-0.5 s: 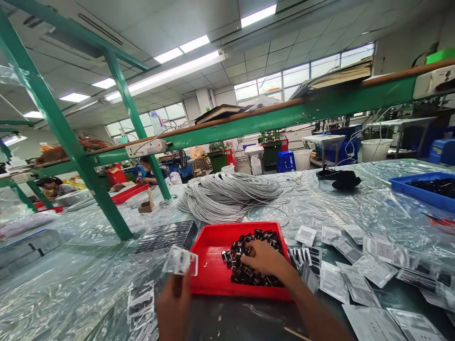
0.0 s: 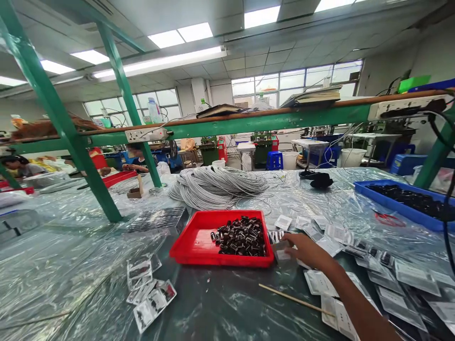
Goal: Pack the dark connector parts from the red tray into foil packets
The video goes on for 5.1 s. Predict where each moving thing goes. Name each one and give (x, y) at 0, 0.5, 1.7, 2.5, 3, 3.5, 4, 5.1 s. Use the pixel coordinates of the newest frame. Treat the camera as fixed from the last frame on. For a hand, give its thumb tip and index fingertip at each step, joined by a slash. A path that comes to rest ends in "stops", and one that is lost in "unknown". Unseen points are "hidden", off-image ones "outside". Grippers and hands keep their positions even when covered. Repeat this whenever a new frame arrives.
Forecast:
silver foil packet: (284, 254) outside outside (253, 335) (259, 339) (262, 329) (251, 317) (225, 240)
thin wooden stick: (296, 299) (287, 298) (267, 314) (270, 286) (271, 272) (292, 299) (272, 275) (272, 275)
right hand: (289, 252)/(280, 245) (308, 307)/(295, 303) (244, 326)/outside unknown

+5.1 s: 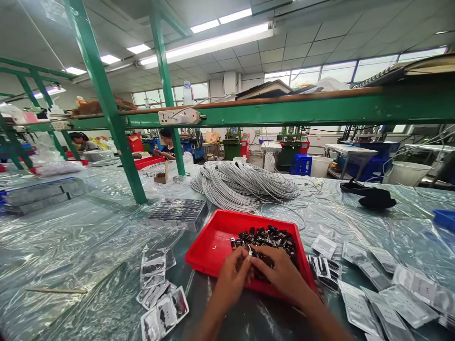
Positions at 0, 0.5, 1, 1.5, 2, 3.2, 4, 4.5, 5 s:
silver foil packet: (252, 256) (253, 256) (254, 256) (243, 249) (249, 253) (244, 246) (227, 238) (210, 285) outside
silver foil packet: hidden hidden hidden hidden hidden hidden hidden (324, 274) outside
thin wooden stick: (315, 324) (315, 324) (315, 324) (315, 324) (315, 324) (315, 324) (315, 324) (315, 324) (336, 337)
left hand: (252, 255)/(251, 266) (241, 247)/(241, 260) (247, 258)/(252, 266) (245, 257)/(245, 266) (255, 263)/(253, 273) (248, 259)/(251, 256) (234, 252)/(231, 255) unknown
right hand: (251, 257)/(247, 251) (265, 244)/(264, 234) (255, 248)/(254, 254) (245, 262)/(245, 244) (258, 263)/(253, 267) (253, 246)/(248, 247) (274, 244)/(267, 235) (331, 290)/(316, 257) outside/(325, 324)

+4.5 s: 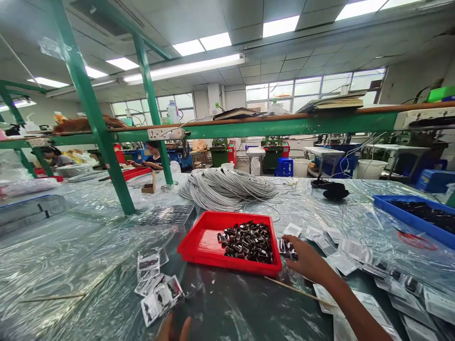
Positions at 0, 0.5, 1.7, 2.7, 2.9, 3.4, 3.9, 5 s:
silver foil packet: (198, 266) (181, 313) stops
silver foil packet: (287, 249) outside outside outside outside outside (245, 308) (236, 247)
thin wooden stick: (299, 292) (293, 289) (273, 323) (281, 294) (272, 279) (300, 308) (290, 279) (290, 279)
right hand: (289, 258)/(281, 237) (303, 301)/(288, 286) (245, 325)/outside (258, 300)/(275, 331) (252, 284)/(266, 310) (273, 306)/(290, 339) (252, 297)/(251, 288) (248, 228)/(248, 229)

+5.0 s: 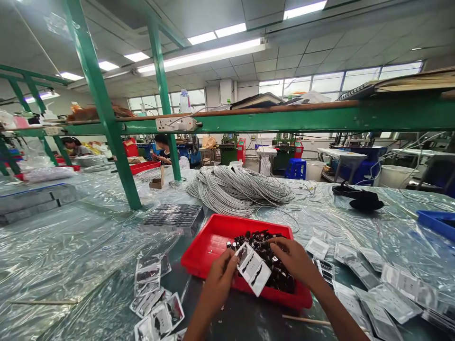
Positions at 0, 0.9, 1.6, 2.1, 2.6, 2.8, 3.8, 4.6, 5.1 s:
silver foil packet: (253, 268) (245, 256) (238, 255) (245, 253) (239, 255) (235, 248) hidden (166, 309) (166, 309)
thin wooden stick: (320, 322) (320, 322) (320, 322) (320, 322) (320, 322) (320, 322) (328, 325) outside outside
left hand: (241, 256)/(239, 270) (246, 260)/(246, 268) (241, 257)/(239, 268) (247, 261)/(249, 267) (244, 262)/(246, 267) (243, 261)/(245, 265) (185, 289)/(189, 285) unknown
right hand: (268, 243)/(266, 243) (253, 251)/(250, 251) (264, 259)/(258, 251) (251, 253)/(248, 262) (251, 253)/(243, 258) (244, 263)/(240, 248) (324, 309)/(313, 310) outside outside

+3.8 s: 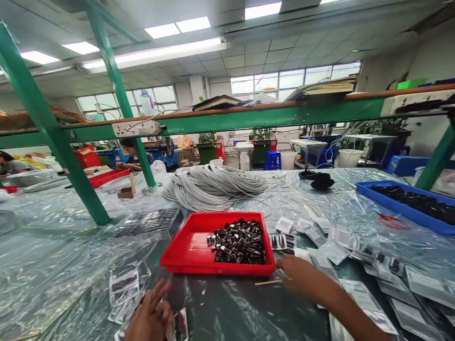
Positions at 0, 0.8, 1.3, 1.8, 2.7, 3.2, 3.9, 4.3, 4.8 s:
silver foil packet: hidden (264, 324) outside outside outside outside outside outside outside
thin wooden stick: (284, 280) outside outside (244, 314) (251, 292) (253, 298) (265, 317) (260, 282) (278, 324)
right hand: (285, 271)/(277, 274) (270, 337)/(265, 334) (232, 305)/(227, 336) (225, 303)/(239, 339) (232, 293)/(247, 319) (231, 298)/(247, 327) (240, 321)/outside (241, 278)/(255, 301) (249, 314)/outside

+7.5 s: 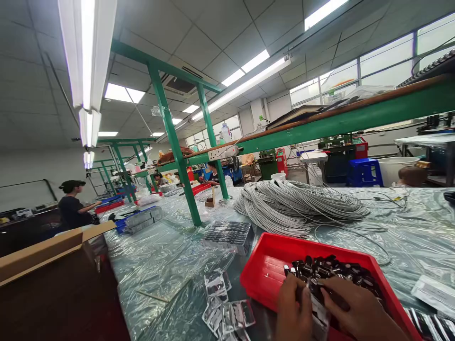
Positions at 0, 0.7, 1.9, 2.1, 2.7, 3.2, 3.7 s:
silver foil packet: (317, 311) (317, 285) (318, 300) (319, 301) (315, 297) (319, 295) (319, 293)
right hand: (322, 289)/(316, 291) (319, 283)/(318, 286) (315, 290)/(323, 295) (322, 298)/(321, 295) (322, 296)/(310, 292) (330, 282)/(316, 276) (319, 290)/(316, 289)

